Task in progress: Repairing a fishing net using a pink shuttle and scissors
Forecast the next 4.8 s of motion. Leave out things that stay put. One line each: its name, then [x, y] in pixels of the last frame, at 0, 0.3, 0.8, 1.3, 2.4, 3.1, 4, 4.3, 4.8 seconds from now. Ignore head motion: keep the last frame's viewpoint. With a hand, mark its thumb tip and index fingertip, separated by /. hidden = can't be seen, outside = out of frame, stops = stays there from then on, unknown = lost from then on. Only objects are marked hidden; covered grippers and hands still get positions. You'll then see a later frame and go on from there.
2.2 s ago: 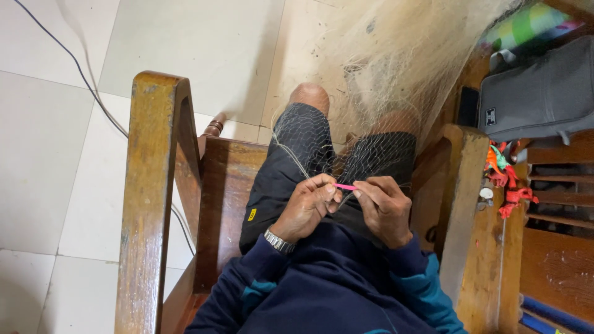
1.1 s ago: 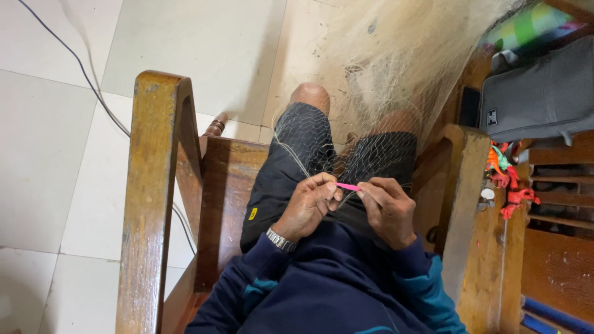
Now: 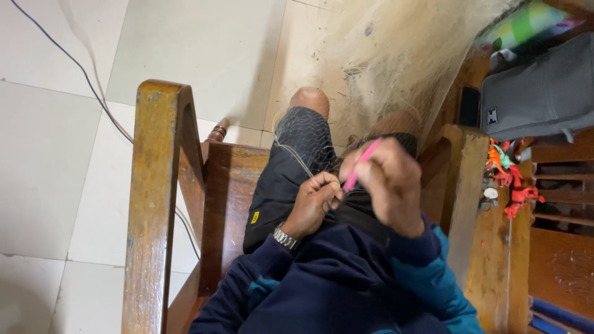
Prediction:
pink netting shuttle: [362, 162] [258, 317] [229, 290] [238, 261] [344, 188] [310, 189] [399, 86] [411, 92] [215, 243]
pale translucent fishing net: [390, 85] [393, 89] [389, 89] [383, 87] [381, 86] [384, 84] [376, 84] [384, 85] [394, 88]
left hand: [339, 185]/[340, 188] [333, 191]/[334, 193] [320, 193]/[321, 195] [321, 197]/[315, 194] [322, 186]/[318, 179] [325, 198]/[323, 180] [325, 186]/[323, 181] [324, 186]/[321, 181] [339, 194]/[334, 181]
right hand: [346, 172]/[344, 176] [283, 289]/[265, 295] [247, 279]/[239, 278] [254, 258]/[243, 250] [351, 180]/[350, 182] [313, 197]/[313, 188] [404, 71]/[405, 76] [423, 76]/[425, 84] [239, 231]/[231, 236]

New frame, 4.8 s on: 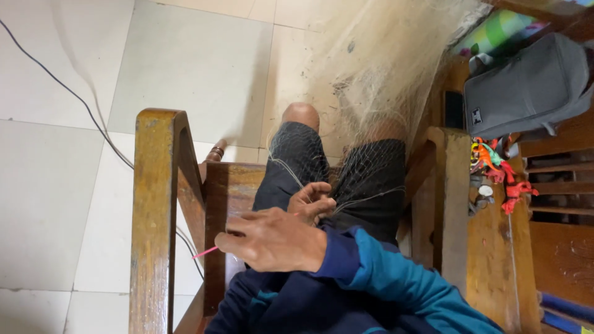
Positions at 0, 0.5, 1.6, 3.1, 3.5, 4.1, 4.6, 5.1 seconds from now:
pink netting shuttle: [212, 250] [206, 251] [298, 181] [339, 188] [338, 188] [308, 187] [222, 273] [223, 278]
left hand: [333, 201]/[327, 189] [329, 202]/[325, 195] [306, 186]/[303, 189] [308, 183]/[313, 186] [309, 183]/[314, 186] [321, 193]/[320, 189] [309, 186]/[314, 196] [306, 188]/[310, 196]
right hand: [233, 237]/[227, 243] [229, 247]/[222, 244] [307, 185]/[292, 189] [349, 192]/[343, 188] [346, 191]/[340, 186] [314, 192]/[311, 187] [239, 262]/[230, 268] [230, 275]/[229, 276]

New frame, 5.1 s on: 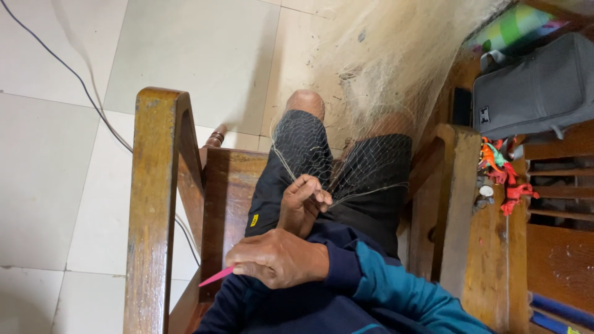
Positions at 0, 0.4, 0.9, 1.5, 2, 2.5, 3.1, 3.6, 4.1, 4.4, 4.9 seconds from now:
pink netting shuttle: [227, 271] [235, 252] [241, 254] [249, 246] [247, 231] [264, 187] [274, 191] [271, 193] [269, 195] [256, 184] [251, 177]
black-handled scissors: hidden hidden hidden hidden hidden hidden [482, 223] [450, 215] [532, 214] [395, 196] [330, 183]
pale translucent fishing net: [384, 89] [388, 88] [389, 89] [390, 93] [381, 88] [385, 92] [389, 92] [382, 88] [386, 95] [390, 82] [387, 59]
left hand: [313, 181]/[317, 190] [312, 179]/[317, 188] [307, 176]/[312, 174] [308, 175]/[312, 179] [288, 175]/[287, 169] [271, 195]/[273, 172] [265, 175]/[284, 190] [265, 179]/[278, 195] [273, 179]/[286, 187] [262, 166]/[268, 164] [259, 161]/[270, 161]
right hand: [236, 268]/[233, 269] [241, 251]/[242, 248] [259, 244]/[248, 242] [257, 248]/[247, 243] [268, 219]/[247, 216] [277, 197]/[271, 184] [518, 186]/[517, 182] [442, 237]/[447, 236] [527, 226]/[534, 205] [426, 221]/[382, 209] [340, 196]/[328, 190]

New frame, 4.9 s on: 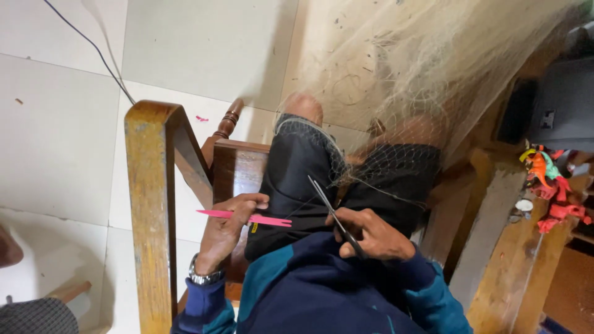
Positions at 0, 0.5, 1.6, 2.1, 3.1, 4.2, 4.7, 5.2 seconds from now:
pink netting shuttle: [245, 218] [244, 215] [246, 217] [247, 223] [253, 181] [231, 177] [243, 173] [243, 177]
black-handled scissors: [335, 217] [331, 205] [326, 203] [327, 207] [259, 181] [249, 195] stops
pale translucent fishing net: [422, 82] [433, 73] [438, 69] [436, 44] [436, 44] [423, 42] [477, 34] [478, 37]
left hand: [255, 200]/[268, 197] [255, 198]/[268, 196] [257, 198]/[268, 208] [259, 205]/[270, 206] [260, 174]/[269, 175] [231, 187]/[225, 171] [239, 178]/[238, 169] [349, 141]/[348, 137]
right hand: [337, 254]/[329, 231] [329, 240]/[325, 211] [325, 239]/[326, 202] [328, 242]/[324, 206] [273, 214]/[267, 189] [381, 166]/[383, 168] [398, 186]/[393, 183] [398, 253]/[396, 257]

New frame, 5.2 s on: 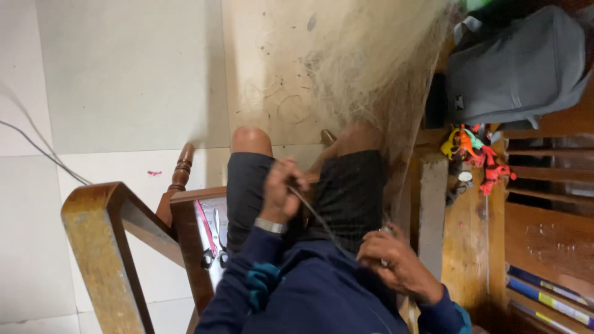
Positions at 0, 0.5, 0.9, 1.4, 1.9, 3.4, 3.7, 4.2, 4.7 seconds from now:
pale translucent fishing net: [362, 70] [375, 98] [344, 62] [320, 68] [291, 83] [315, 96] [315, 97] [305, 97] [316, 96]
left hand: [294, 167]/[292, 162] [184, 162]/[184, 160] [180, 195]/[174, 192] [207, 228]/[209, 224] [229, 228]/[240, 224] [192, 207]/[202, 207] [190, 209]/[200, 209] [184, 213]/[196, 212] [194, 211]/[206, 209]
right hand: [361, 259]/[360, 263] [408, 204]/[403, 191] [381, 136]/[375, 137] [356, 161]/[353, 161] [339, 203]/[335, 195] [345, 232]/[341, 224] [344, 232]/[340, 223] [338, 229]/[333, 221] [354, 215]/[349, 211]

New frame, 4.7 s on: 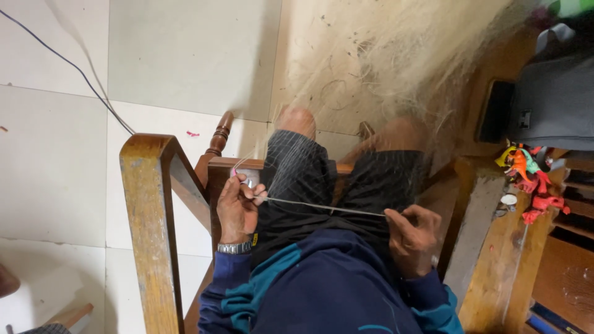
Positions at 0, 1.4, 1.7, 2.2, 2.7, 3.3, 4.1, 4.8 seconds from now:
pale translucent fishing net: [390, 83] [364, 76] [372, 77] [372, 74] [376, 81] [395, 72] [399, 74] [408, 79]
left hand: [233, 178]/[244, 178] [244, 171]/[251, 173] [254, 181]/[263, 185] [236, 171]/[236, 172] [249, 183]/[246, 180] [263, 184]/[271, 180] [284, 186]/[285, 186] [288, 187]/[290, 185]
right hand: [391, 214]/[388, 210] [406, 209]/[421, 198] [338, 201]/[342, 181] [371, 198]/[368, 195] [417, 198]/[419, 200] [413, 199]/[411, 203] [406, 210]/[402, 204] [417, 214]/[415, 208]

